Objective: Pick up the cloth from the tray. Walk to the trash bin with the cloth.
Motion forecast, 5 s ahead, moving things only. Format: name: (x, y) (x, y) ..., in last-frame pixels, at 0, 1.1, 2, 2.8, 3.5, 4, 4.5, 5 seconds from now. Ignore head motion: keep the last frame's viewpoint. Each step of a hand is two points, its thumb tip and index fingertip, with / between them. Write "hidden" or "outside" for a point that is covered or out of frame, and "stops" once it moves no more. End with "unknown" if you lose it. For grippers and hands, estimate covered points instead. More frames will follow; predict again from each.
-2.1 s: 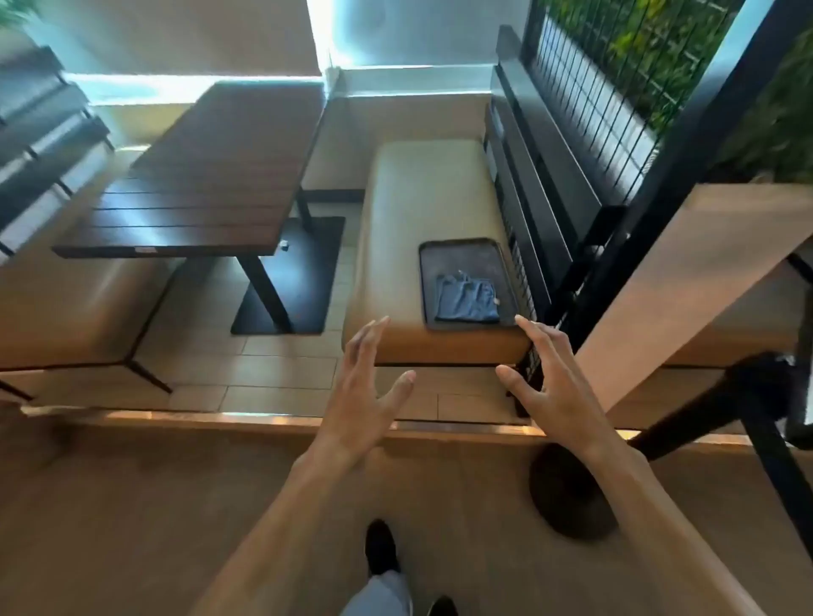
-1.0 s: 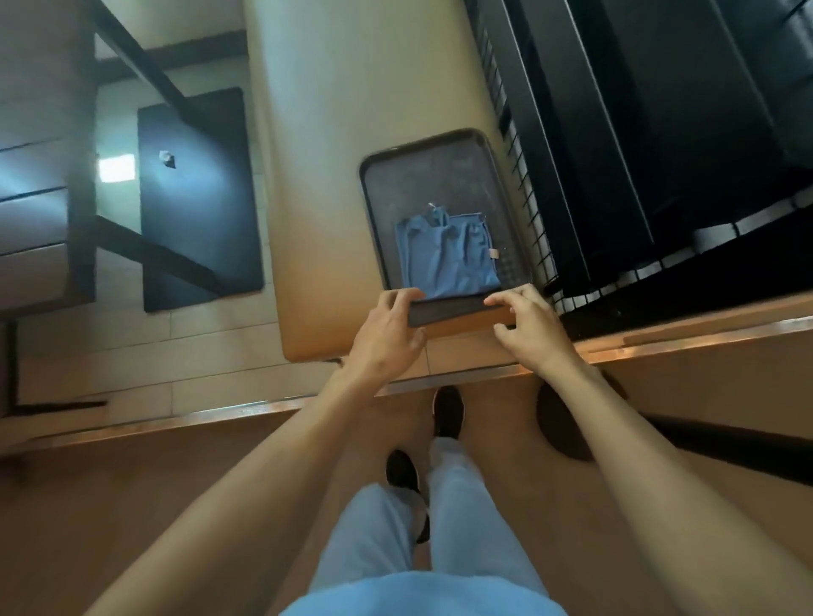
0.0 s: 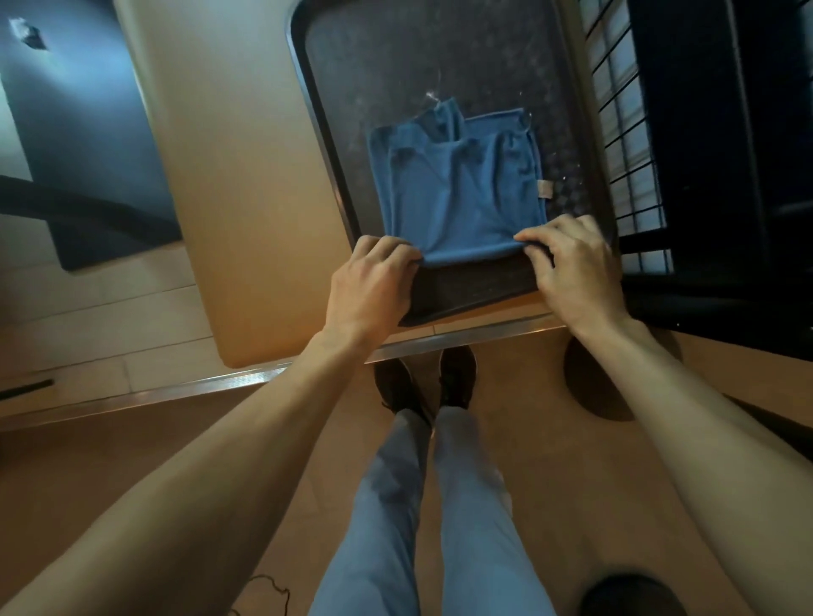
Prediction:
blue cloth: (457, 191) hidden hidden outside outside outside outside outside

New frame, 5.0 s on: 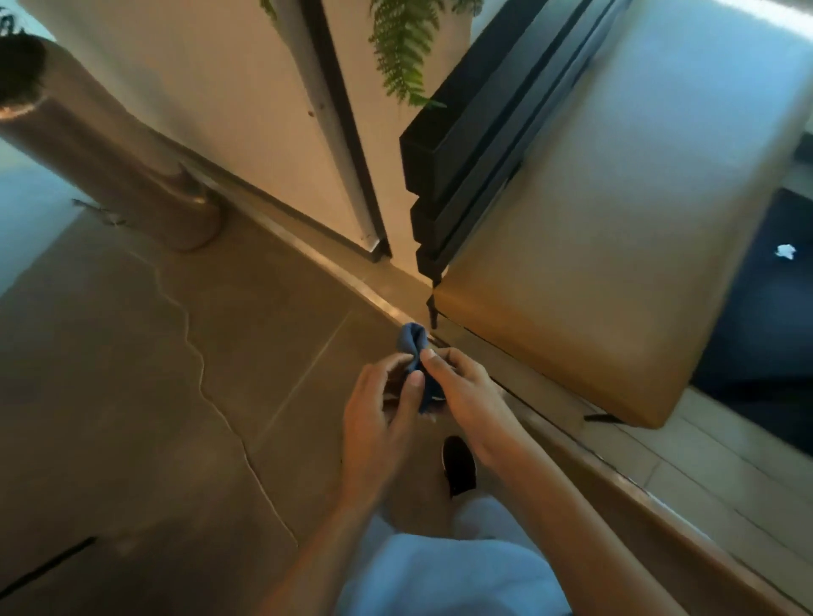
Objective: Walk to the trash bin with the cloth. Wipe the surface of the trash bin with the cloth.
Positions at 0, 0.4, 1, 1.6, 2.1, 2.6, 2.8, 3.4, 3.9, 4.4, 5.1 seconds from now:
blue cloth: (418, 359) (388, 359) (371, 402) (373, 402) (383, 366) (407, 359) (411, 361) (410, 365) (407, 369) (413, 363) (413, 363)
left hand: (414, 374)/(412, 356) (369, 360)/(390, 349) (353, 415)/(371, 384) (371, 393)/(384, 377) (380, 354)/(387, 343) (405, 363)/(410, 347) (408, 364)/(414, 348) (427, 341)/(432, 336) (420, 349)/(426, 337) (414, 362)/(421, 347) (429, 337)/(436, 337)
right hand: (423, 349)/(414, 363) (381, 364)/(396, 348) (385, 404)/(387, 391) (386, 383)/(390, 378) (432, 368)/(432, 362) (443, 361)/(444, 357) stops

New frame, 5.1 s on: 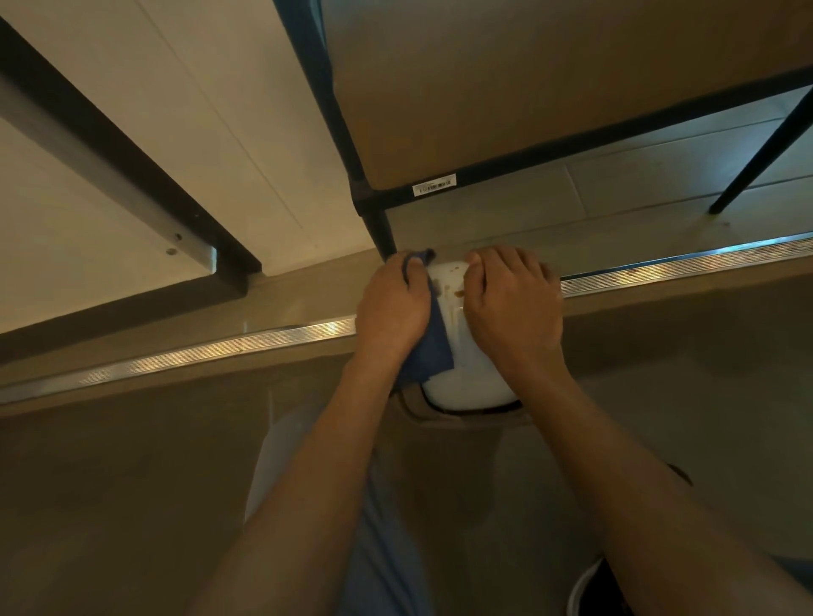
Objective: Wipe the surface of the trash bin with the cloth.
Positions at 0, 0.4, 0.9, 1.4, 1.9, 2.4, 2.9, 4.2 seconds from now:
blue cloth: (431, 340) (435, 354) (440, 357) (443, 349) (443, 354) (445, 349) (445, 345) (438, 344)
left hand: (411, 255)/(421, 256) (419, 288)/(420, 265) (422, 294)/(421, 267) (421, 288)/(418, 265) (419, 303)/(412, 271) (423, 303)/(414, 269) (426, 306)/(417, 271) (432, 297)/(432, 271)

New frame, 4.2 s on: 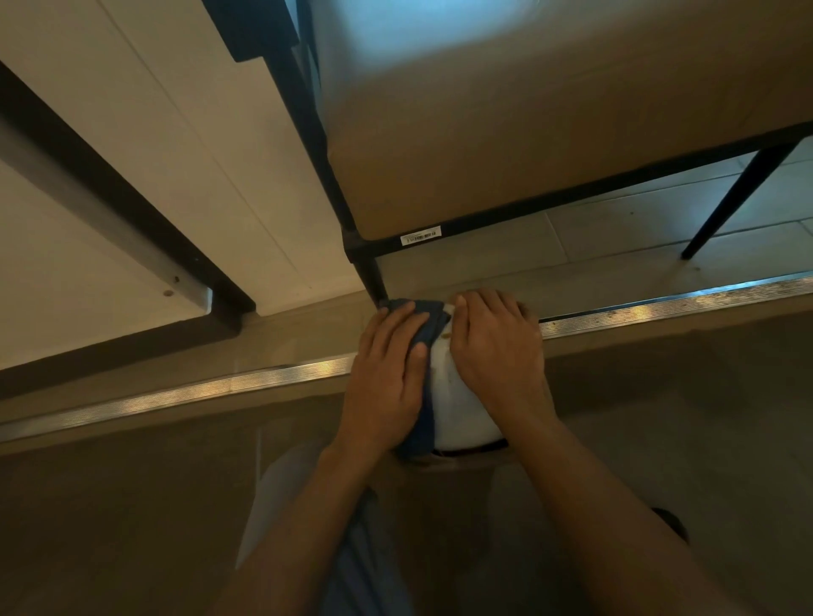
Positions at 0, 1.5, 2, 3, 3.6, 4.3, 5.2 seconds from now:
blue cloth: (426, 387) (419, 387) (438, 386) (453, 395) (429, 393) (419, 385) (439, 388)
left hand: (419, 342)/(420, 316) (408, 317)/(420, 305) (415, 314)/(425, 300) (437, 351)/(425, 318) (414, 336)/(411, 312) (429, 392)/(433, 357) (430, 342)/(421, 311)

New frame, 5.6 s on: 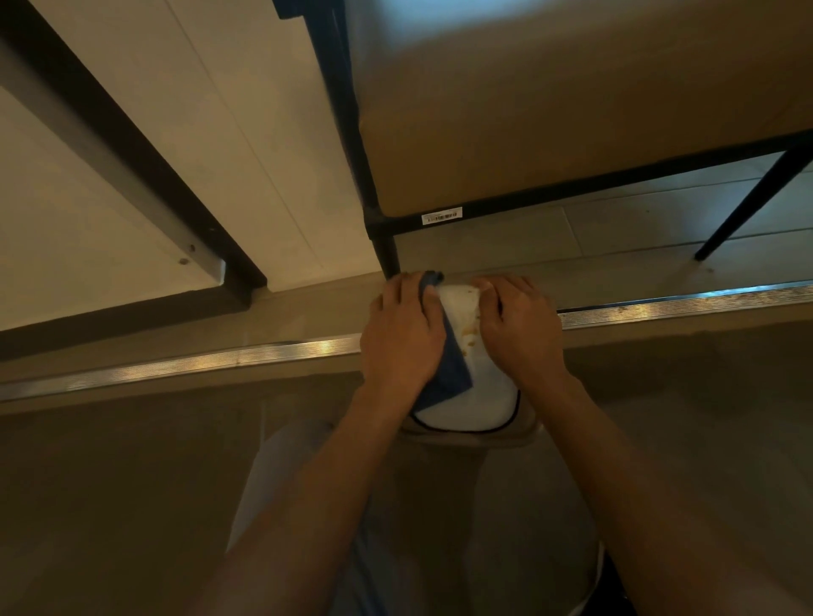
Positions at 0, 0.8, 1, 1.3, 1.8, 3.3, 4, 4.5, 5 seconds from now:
blue cloth: (448, 359) (431, 359) (449, 360) (429, 362) (422, 374) (433, 381) (444, 356) (450, 356) (453, 362)
left hand: (430, 290)/(426, 277) (416, 289)/(416, 276) (435, 300)/(428, 279) (411, 297)/(409, 278) (417, 342)/(415, 302) (420, 345)/(405, 307) (430, 281)/(432, 280) (441, 299)/(439, 282) (449, 319)/(446, 295)

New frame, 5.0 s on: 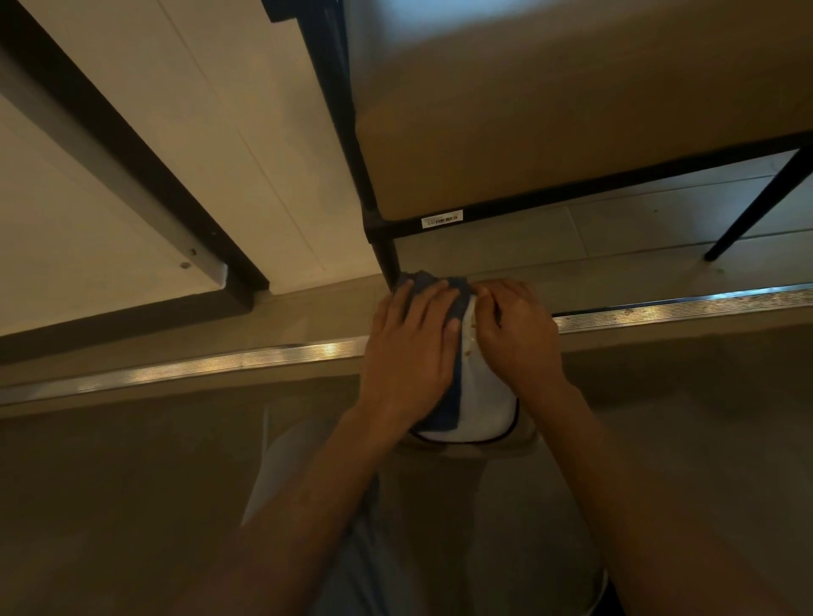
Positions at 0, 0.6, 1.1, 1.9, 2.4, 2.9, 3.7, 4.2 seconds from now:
blue cloth: (453, 368) (429, 363) (439, 360) (425, 372) (424, 365) (440, 361) (445, 370) (447, 385)
left hand: (450, 325)/(447, 299) (434, 298)/(434, 283) (435, 290)/(433, 280) (450, 331)/(476, 318) (449, 309)/(471, 290) (474, 296)/(493, 282) (474, 309)/(490, 290) (463, 341)/(488, 316)
right hand: (487, 295)/(475, 303) (518, 284)/(500, 290) (523, 312)/(513, 291) (523, 311)/(512, 292) (523, 313)/(517, 293) (525, 315)/(515, 293) stops

